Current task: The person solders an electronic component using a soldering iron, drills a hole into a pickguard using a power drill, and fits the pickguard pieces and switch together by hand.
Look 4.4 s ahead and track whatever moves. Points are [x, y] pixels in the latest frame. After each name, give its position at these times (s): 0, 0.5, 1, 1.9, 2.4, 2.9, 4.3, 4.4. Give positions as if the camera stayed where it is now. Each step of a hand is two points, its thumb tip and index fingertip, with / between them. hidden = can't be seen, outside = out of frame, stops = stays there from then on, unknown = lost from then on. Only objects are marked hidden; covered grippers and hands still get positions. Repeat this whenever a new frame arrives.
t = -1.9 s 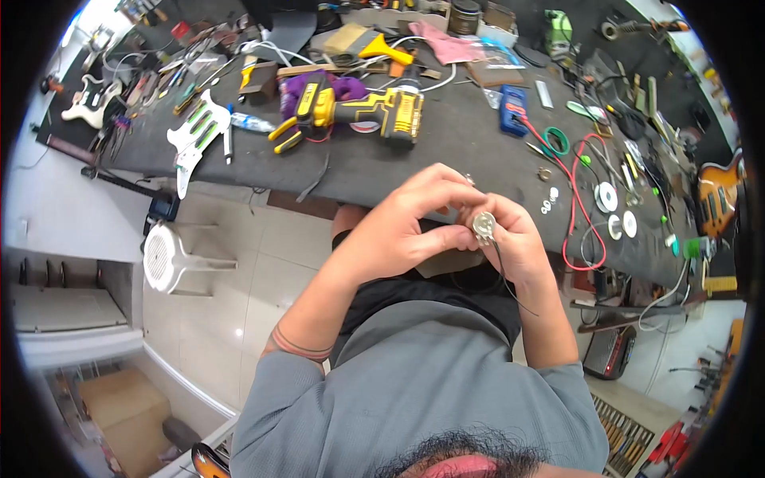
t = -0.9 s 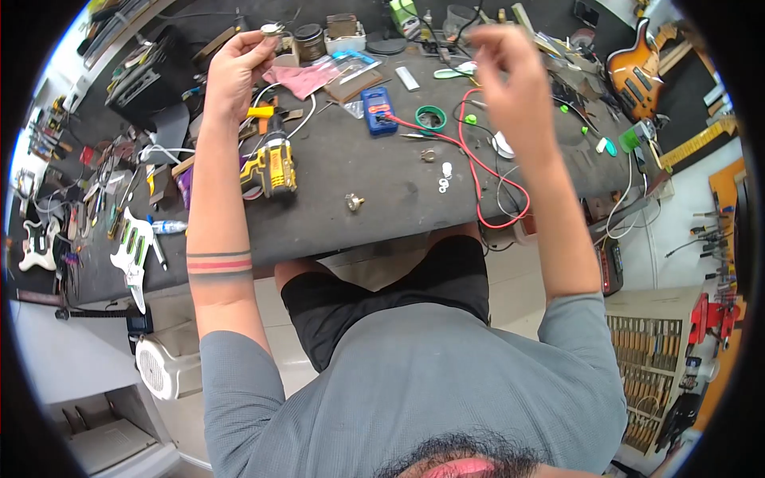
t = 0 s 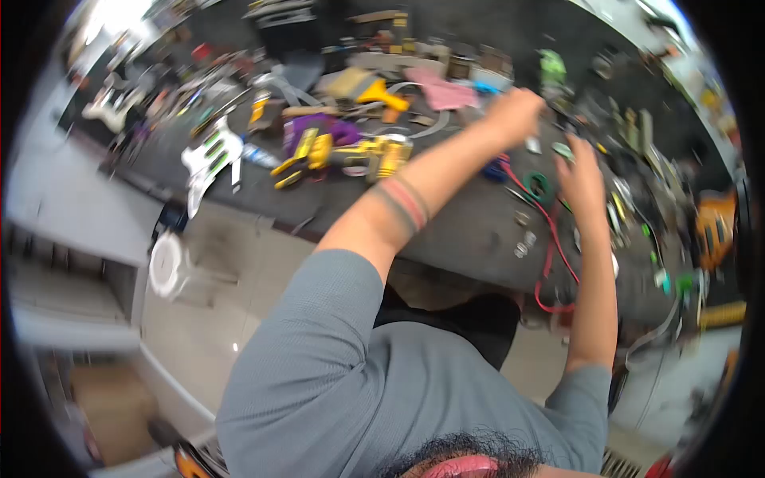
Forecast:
black pickguard with silver foil patch: [657, 220] [657, 220] [657, 220] [658, 202] [696, 236] [474, 353] [430, 268] [434, 264]
left hand: [530, 124]/[535, 115] [411, 221]/[416, 217] [413, 230]/[418, 227] [410, 227]/[419, 221] [412, 227]/[418, 222] [447, 325]/[466, 312] [386, 292]/[401, 283] [391, 290]/[405, 282]
right hand: [559, 162]/[567, 143] [481, 238]/[494, 248] [524, 262]/[524, 248] [664, 223]/[667, 210] [705, 269]/[712, 256] [518, 315]/[519, 299] [486, 282]/[489, 291] [514, 255]/[516, 261]

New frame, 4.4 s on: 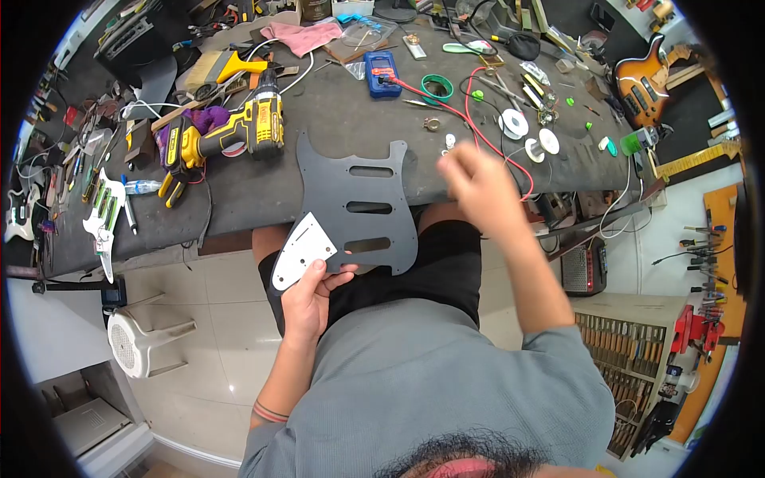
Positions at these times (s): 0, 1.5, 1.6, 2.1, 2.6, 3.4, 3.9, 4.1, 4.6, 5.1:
round metal potentiometer with black wire: [411, 39] [394, 146] [379, 160] [241, 168] [295, 194] [332, 110] stops
black pickguard with silver foil patch: [350, 208] [342, 170] [342, 170] [342, 170] [354, 169] [362, 164] [361, 171] stops
white pickguard with green pickups: [106, 215] [106, 215] [106, 215] [106, 215] [106, 215] [106, 215] [106, 215] [106, 215] [104, 217] [86, 226]
left hand: [318, 259]/[331, 244] [339, 269]/[337, 262] [322, 245]/[316, 233] [231, 188]/[212, 173] [297, 203]/[290, 191] [338, 103]/[342, 118] [333, 72]/[323, 73] [313, 116]/[309, 113] [100, 266]/[108, 261] [98, 262]/[106, 253]
right hand: [440, 161]/[445, 169] [409, 136]/[390, 147] [396, 148]/[374, 159] [358, 175]/[344, 180] [381, 226]/[373, 198] [383, 220]/[383, 202] [458, 196]/[458, 181] [449, 202]/[445, 191] [392, 214]/[380, 207] [388, 220]/[375, 211]

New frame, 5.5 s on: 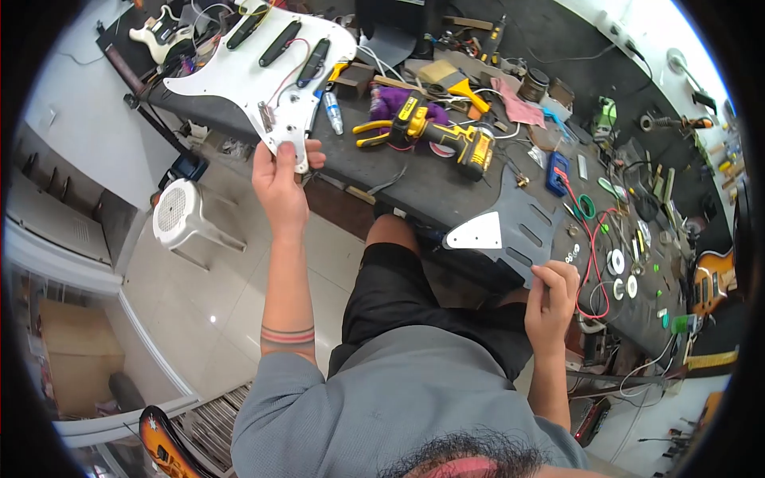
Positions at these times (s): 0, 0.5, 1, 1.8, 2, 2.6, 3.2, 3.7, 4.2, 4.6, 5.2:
white pickguard with green pickups: [269, 66] [526, 165] [544, 194] [545, 196] [547, 201] [478, 161] [481, 121] [483, 165] [479, 165] [477, 172] [530, 222]
left hand: [284, 141]/[295, 135] [461, 235]/[473, 227] [493, 246]/[502, 239] [502, 240]/[507, 231] [505, 245]/[513, 232] [428, 190]/[442, 178] [433, 158]/[439, 145] [447, 189]/[456, 174] [444, 186]/[452, 174] [436, 192]/[448, 179] [492, 243]/[500, 234]
right hand: [539, 277]/[538, 268] [610, 240]/[601, 218] [610, 253]/[590, 241] [604, 248]/[585, 234] [607, 251]/[587, 236] [605, 255]/[586, 246] [535, 295]/[543, 274] [532, 299]/[547, 270] [536, 299]/[546, 268] [535, 290]/[545, 266] [590, 298]/[595, 282]

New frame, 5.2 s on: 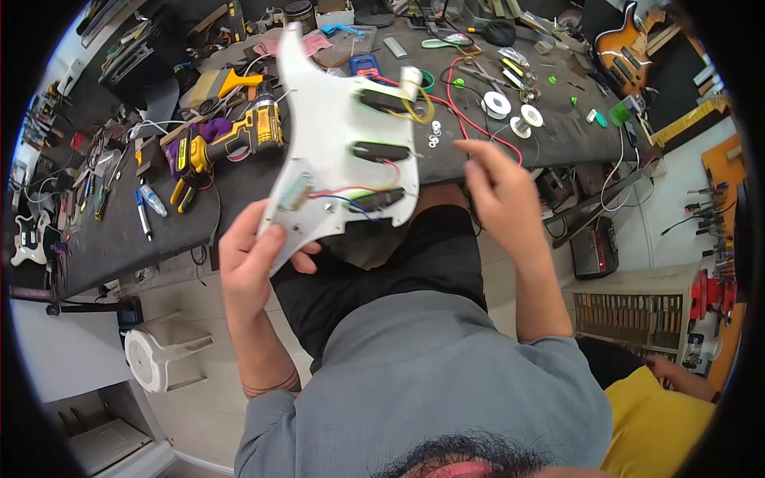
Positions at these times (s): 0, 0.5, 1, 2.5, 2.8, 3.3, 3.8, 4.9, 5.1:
white pickguard with green pickups: [347, 149] [487, 225] [515, 273] [461, 277] [448, 284] [445, 282] stops
yellow and black cordless drill: [233, 140] [233, 140] [233, 140] [233, 140] [233, 140] [233, 140] [233, 140] [210, 124] [158, 152]
left hand: [279, 226]/[296, 203] [445, 285]/[451, 274] [514, 369]/[528, 300] [458, 229]/[453, 231] [447, 244]/[444, 245] [440, 250]/[438, 248] [378, 216]/[391, 198] [209, 141]/[209, 91] [166, 164]/[169, 128]
right hand: [464, 175]/[458, 154] [465, 280]/[487, 251] [534, 286]/[525, 273] [499, 237]/[490, 230] [497, 254]/[486, 234] [499, 238]/[484, 227] [492, 228]/[483, 219] [446, 133]/[447, 125] [415, 107]/[413, 106]

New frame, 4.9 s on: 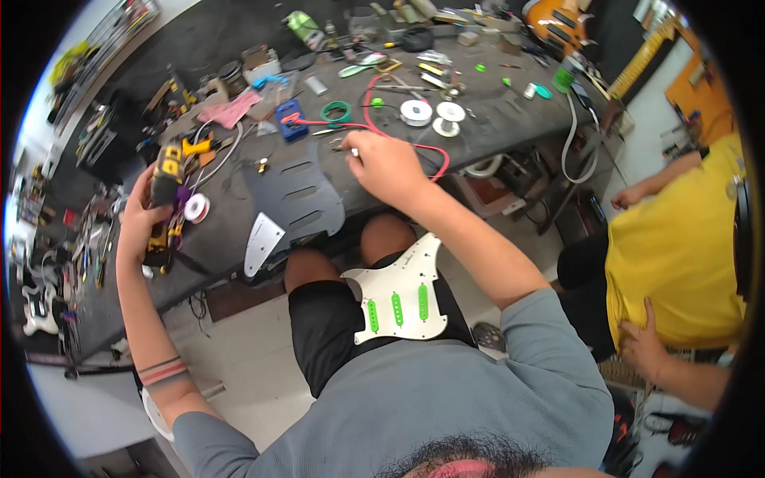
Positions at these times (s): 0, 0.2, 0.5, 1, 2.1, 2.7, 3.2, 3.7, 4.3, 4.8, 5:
yellow and black cordless drill: [165, 197] [126, 229] [174, 283] [218, 309] [373, 343] [352, 349] [319, 351] [340, 348] [346, 348] [355, 348] [356, 348]
metal socket driver bit: hidden hidden [167, 185] [225, 226] [411, 217] [479, 98] hidden hidden hidden hidden hidden
small screwdriver bit: hidden hidden hidden hidden hidden hidden hidden [365, 238] [357, 260] [363, 261] [365, 261]
left hand: [166, 212]/[159, 170] [132, 238]/[131, 208] [172, 293]/[178, 244] [223, 325]/[223, 273] [340, 310]/[375, 299] [350, 337]/[358, 310] [306, 329]/[302, 312] [318, 336]/[338, 315] [332, 337]/[333, 317] [349, 339]/[346, 331] [350, 340]/[347, 330]
right hand: [353, 158]/[353, 150] [329, 141]/[328, 140] [324, 134]/[324, 136] [479, 85]/[486, 88] [408, 205]/[394, 252] [481, 99]/[494, 91] [490, 91]/[495, 89] [375, 215]/[356, 228] [368, 241]/[349, 256] [371, 250]/[356, 264] [372, 250]/[358, 265]

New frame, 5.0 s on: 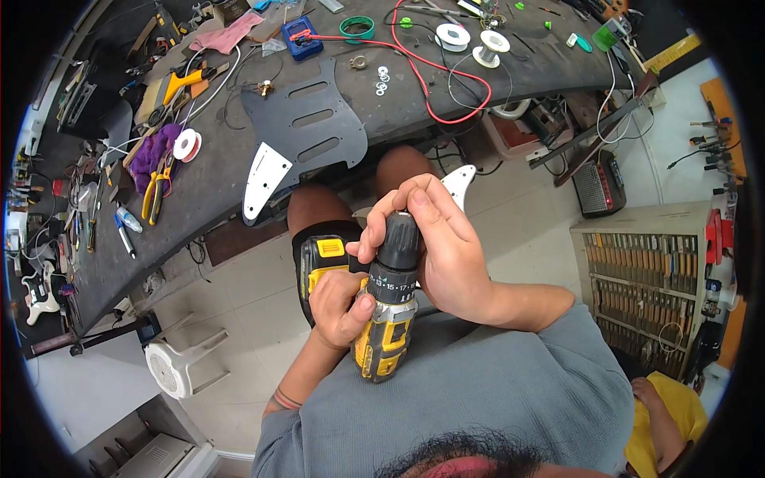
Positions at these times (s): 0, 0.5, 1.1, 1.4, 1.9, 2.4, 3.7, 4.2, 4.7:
white pickguard with green pickups: [458, 183] [458, 183] [458, 183] [458, 183] [436, 225] [442, 225] [453, 258] [435, 260] [428, 255]
yellow and black cordless drill: [385, 311] [390, 310] [381, 303] [298, 273] [335, 278] [357, 313] [372, 350] [367, 350] [362, 347]
small screwdriver bit: [408, 204] [415, 204] [415, 193] [353, 185] [419, 217] [422, 225] [408, 249] stops
left hand: [374, 297]/[372, 286] [376, 296]/[368, 276] [347, 280]/[361, 258] [325, 288]/[310, 264] [353, 301]/[345, 271] [369, 317]/[353, 285] [341, 323]/[353, 314] [351, 338]/[352, 310] [353, 337]/[349, 307]
right hand: [418, 189]/[397, 209] [418, 189]/[384, 199] [402, 193]/[361, 178] [477, 188]/[476, 188] [449, 209]/[443, 200] [446, 235]/[428, 219] [437, 256]/[419, 238] [432, 258]/[414, 242] [430, 250]/[414, 236]

